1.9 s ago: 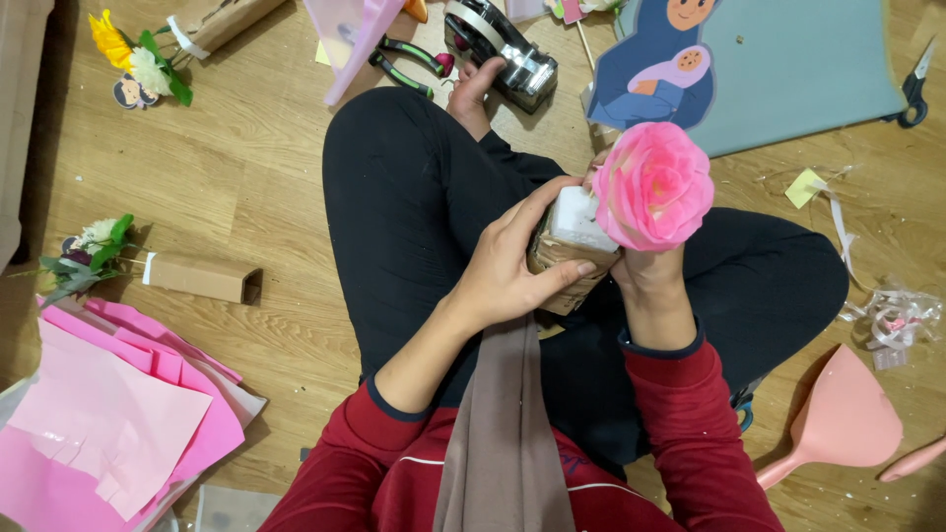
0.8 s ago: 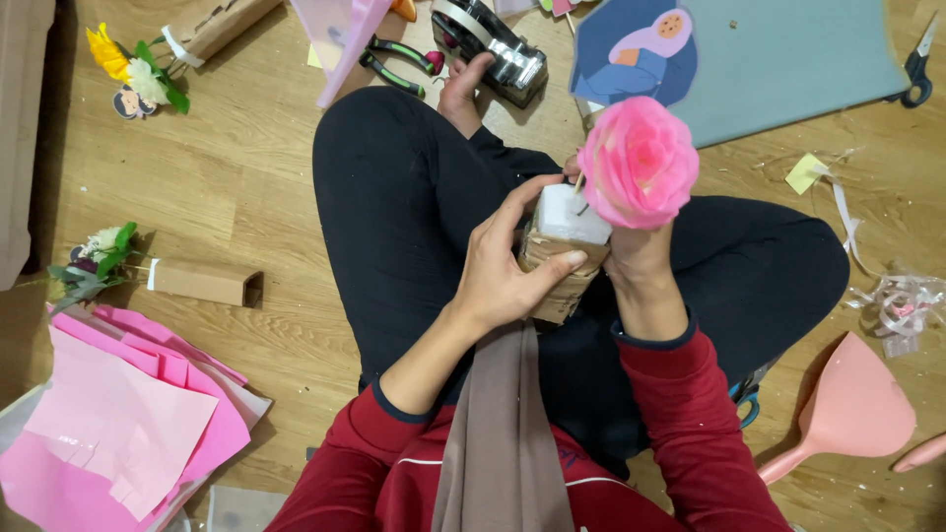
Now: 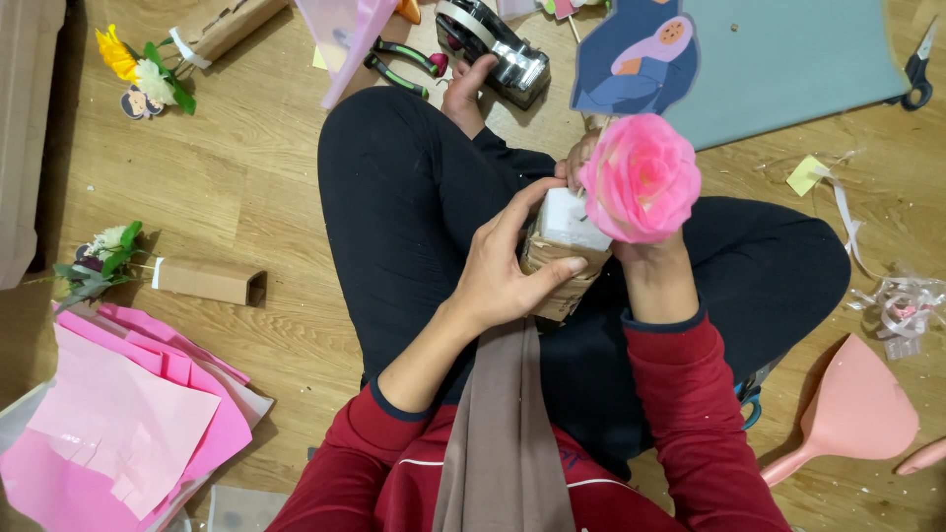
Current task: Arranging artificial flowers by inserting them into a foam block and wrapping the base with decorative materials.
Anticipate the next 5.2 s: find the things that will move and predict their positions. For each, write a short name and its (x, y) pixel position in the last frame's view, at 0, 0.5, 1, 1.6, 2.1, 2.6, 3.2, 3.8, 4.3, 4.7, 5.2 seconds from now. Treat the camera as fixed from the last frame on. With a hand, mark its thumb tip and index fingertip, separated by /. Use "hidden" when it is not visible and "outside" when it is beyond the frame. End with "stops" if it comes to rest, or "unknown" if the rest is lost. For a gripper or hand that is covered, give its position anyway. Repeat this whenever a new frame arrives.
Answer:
cardboard-wrapped foam block with bright pink rose and picture topper: (566, 251) (496, 200) (498, 222) (489, 212) (493, 226) (485, 220) (484, 221) (564, 154) (546, 131) (541, 139) (554, 145)
pale pink rose on a long stem: hidden hidden hidden (550, 13) (550, 13) (550, 13) (550, 13) hidden hidden hidden outside
left hand: (585, 263)/(560, 176) (518, 207)/(461, 134) (494, 167)/(474, 138) (441, 169)/(430, 141) (482, 178)/(468, 163) (449, 171)/(442, 174) (461, 174)/(440, 175) (549, 103)/(511, 50) (553, 125)/(532, 81) (561, 146)/(544, 76) (573, 160)/(558, 100)
right hand: (589, 188)/(563, 131) (499, 229)/(499, 152) (491, 241)/(492, 171) (485, 243)/(493, 144) (492, 254)/(490, 176) (484, 259)/(484, 164) (486, 257)/(485, 157) (553, 176)/(588, 96) (608, 105)/(590, 73) (630, 90)/(632, 110) (653, 105)/(646, 106)

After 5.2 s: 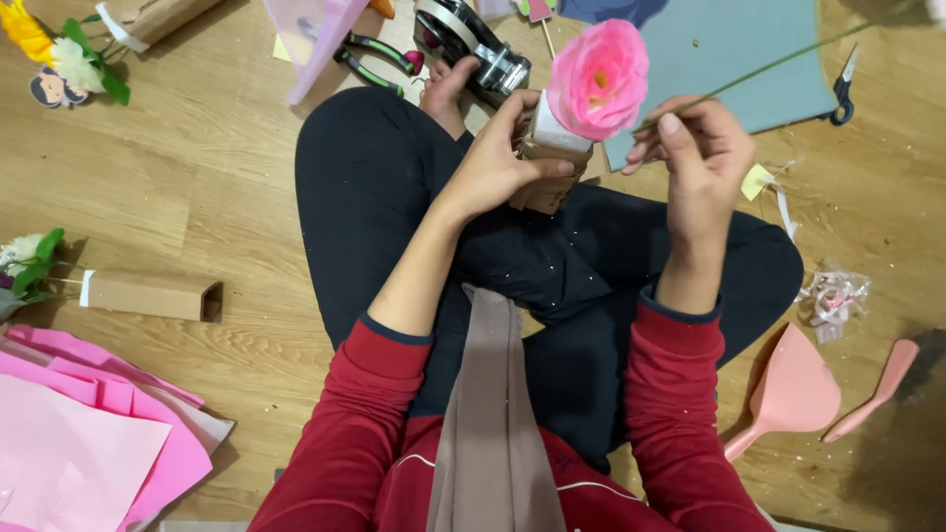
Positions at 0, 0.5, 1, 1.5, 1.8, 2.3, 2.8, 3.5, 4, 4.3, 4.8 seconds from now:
cardboard-wrapped foam block with bright pink rose and picture topper: (554, 152) (557, 165) (548, 163) (552, 163) (554, 164) (553, 160) (554, 167) (555, 167) (553, 167) (560, 175) (561, 178)
pale pink rose on a long stem: (925, 9) (884, 43) (867, 37) (818, 18) (812, 8) (777, 40) (741, 50) (709, 63) (712, 56) (729, 79) (730, 103)
left hand: (575, 168)/(558, 107) (576, 173)/(569, 109) (572, 173)/(563, 110) (574, 172)/(558, 111) (574, 177)/(560, 116) (572, 170)/(557, 112) (576, 178)/(563, 122) (579, 186)/(563, 126) (575, 186)/(564, 120) (577, 192)/(570, 124) (580, 201)/(575, 131)
right hand: (660, 117)/(650, 117) (624, 114)/(616, 132) (623, 115)/(616, 131) (605, 120)/(597, 123) (643, 96)/(642, 96) (629, 108)/(615, 105) (643, 104)/(633, 114) (624, 114)/(610, 130) (624, 103)/(604, 124) (646, 101)/(644, 96) (663, 109)/(679, 86)

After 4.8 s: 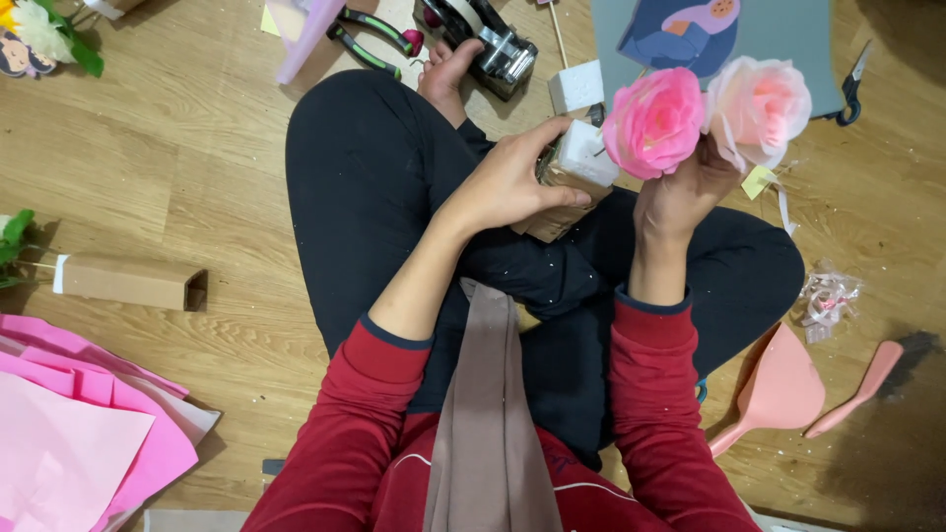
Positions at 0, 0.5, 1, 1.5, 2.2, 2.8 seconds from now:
cardboard-wrapped foam block with bright pink rose and picture topper: (573, 179) (573, 180) (574, 184) (578, 171) (657, 94) (676, 76)
pale pink rose on a long stem: (760, 109) (763, 98) (770, 130) (776, 104) (837, 72) (862, 58)
left hand: (592, 203)/(590, 129) (595, 204)/(590, 127) (598, 212)/(596, 135) (596, 202)/(594, 116) (451, 79)/(433, 27) (150, 232)/(173, 229)
right hand: (688, 111)/(707, 88) (683, 116)/(700, 94) (687, 123)/(716, 100) (806, 207)/(789, 106) (642, 108)/(723, 61) (639, 126)/(718, 113)

